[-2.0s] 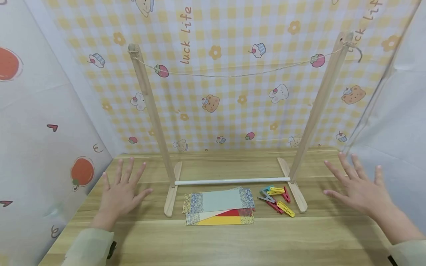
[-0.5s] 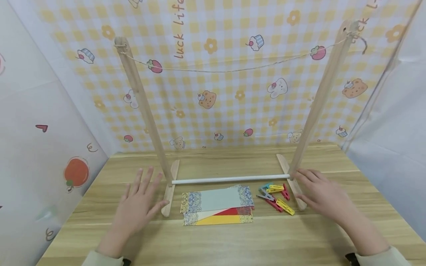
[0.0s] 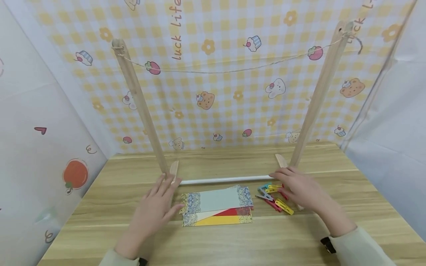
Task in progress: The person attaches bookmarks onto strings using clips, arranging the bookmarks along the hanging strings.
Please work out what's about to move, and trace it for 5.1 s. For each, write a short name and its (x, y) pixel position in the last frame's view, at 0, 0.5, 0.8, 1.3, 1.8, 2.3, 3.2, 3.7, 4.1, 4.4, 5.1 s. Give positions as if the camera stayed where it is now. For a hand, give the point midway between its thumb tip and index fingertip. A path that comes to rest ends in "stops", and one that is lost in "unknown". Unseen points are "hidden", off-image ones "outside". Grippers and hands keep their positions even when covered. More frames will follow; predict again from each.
pale green bookmark with blue patterned ends: (219, 199) (219, 199) (219, 199) (219, 199) (220, 199) (220, 199) (219, 201) (216, 196) (208, 188) (204, 181) (192, 166)
yellow plastic clip: (274, 189) (274, 189) (274, 189) (274, 189) (273, 187) (274, 183) (272, 181) (270, 177) (265, 171) (261, 167) (240, 151)
left hand: (178, 192) (194, 192) (201, 194) (205, 201) (205, 203) (204, 204) (205, 200) (199, 198) (190, 192) (184, 188) (171, 176)
right hand: (273, 184) (269, 186) (268, 188) (267, 189) (269, 190) (268, 187) (267, 184) (263, 180) (260, 175) (256, 169) (235, 154)

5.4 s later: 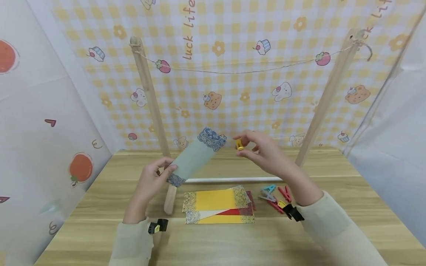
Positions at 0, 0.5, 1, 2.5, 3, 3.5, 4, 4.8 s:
pale green bookmark with blue patterned ends: (194, 157) (185, 144) (181, 137) (160, 111) (164, 110) (165, 108) (166, 108) (182, 118)
yellow plastic clip: (240, 145) (224, 130) (209, 115) (172, 75) (172, 60) (170, 59) (167, 63) (172, 77)
left hand: (172, 167) (164, 157) (161, 152) (149, 132) (153, 131) (154, 129) (156, 129) (160, 133)
right hand: (232, 147) (216, 130) (202, 115) (167, 73) (168, 52) (164, 48) (160, 54) (185, 52)

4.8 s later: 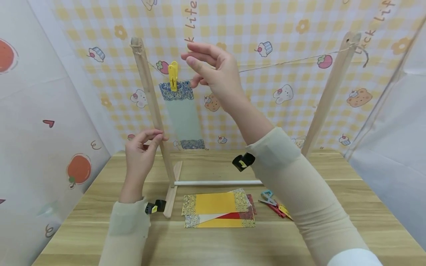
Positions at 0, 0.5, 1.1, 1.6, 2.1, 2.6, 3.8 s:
left hand: (159, 134) (164, 148) (192, 167) (209, 181) (212, 192) (211, 199) (211, 203)
right hand: (185, 51) (223, 86) (260, 144) (274, 175) (283, 200) (283, 211) (284, 206)

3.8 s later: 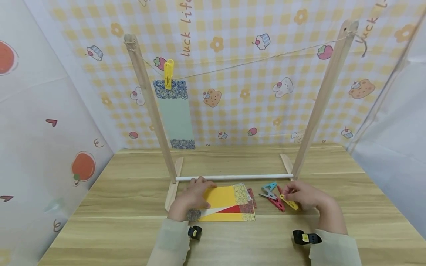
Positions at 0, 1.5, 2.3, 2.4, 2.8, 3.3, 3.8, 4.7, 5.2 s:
yellow bookmark with patterned ends: (218, 197) (218, 199) (218, 194) (218, 193) (218, 187) (218, 183) (215, 177) (210, 165) (204, 154)
yellow plastic clip: (290, 202) (283, 187) (281, 182) (281, 181) (278, 175) (275, 172) (271, 170) (252, 162) (240, 143)
left hand: (211, 198) (211, 195) (212, 190) (210, 190) (208, 186) (206, 184) (201, 180) (197, 169) (191, 159)
right hand: (284, 201) (276, 184) (275, 178) (274, 176) (272, 172) (270, 169) (265, 169) (249, 160) (238, 142)

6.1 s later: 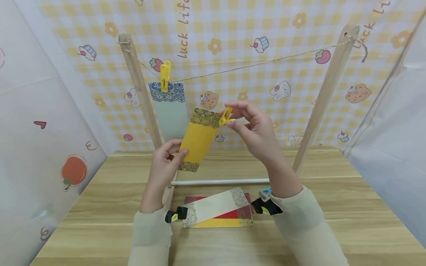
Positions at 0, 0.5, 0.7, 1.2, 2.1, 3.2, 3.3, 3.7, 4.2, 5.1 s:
yellow bookmark with patterned ends: (198, 140) (193, 133) (193, 129) (191, 124) (192, 122) (193, 120) (193, 120) (196, 123) stops
yellow plastic clip: (226, 117) (218, 101) (212, 94) (200, 80) (193, 70) (190, 76) (191, 77) (191, 80) stops
left hand: (185, 148) (179, 142) (180, 140) (179, 136) (181, 133) (185, 131) (185, 131) (184, 135) (183, 145) (189, 172)
right hand: (225, 113) (218, 97) (211, 91) (199, 75) (188, 60) (182, 65) (182, 65) (187, 67) (202, 70) (248, 137)

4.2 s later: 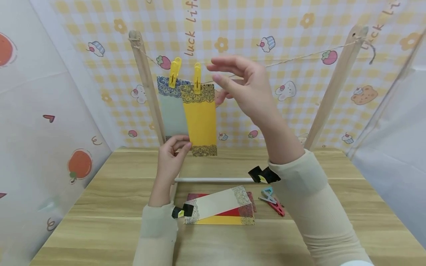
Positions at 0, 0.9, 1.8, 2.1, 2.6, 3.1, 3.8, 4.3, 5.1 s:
gray plastic clip: (268, 198) (268, 198) (268, 198) (268, 198) (272, 196) (273, 198) (274, 195) (274, 195) (274, 191)
left hand: (188, 142) (193, 169) (211, 193) (211, 198) (213, 205) stops
right hand: (210, 68) (253, 136) (256, 193) (258, 199) (268, 206) (270, 206) (268, 195) (269, 196) (268, 190)

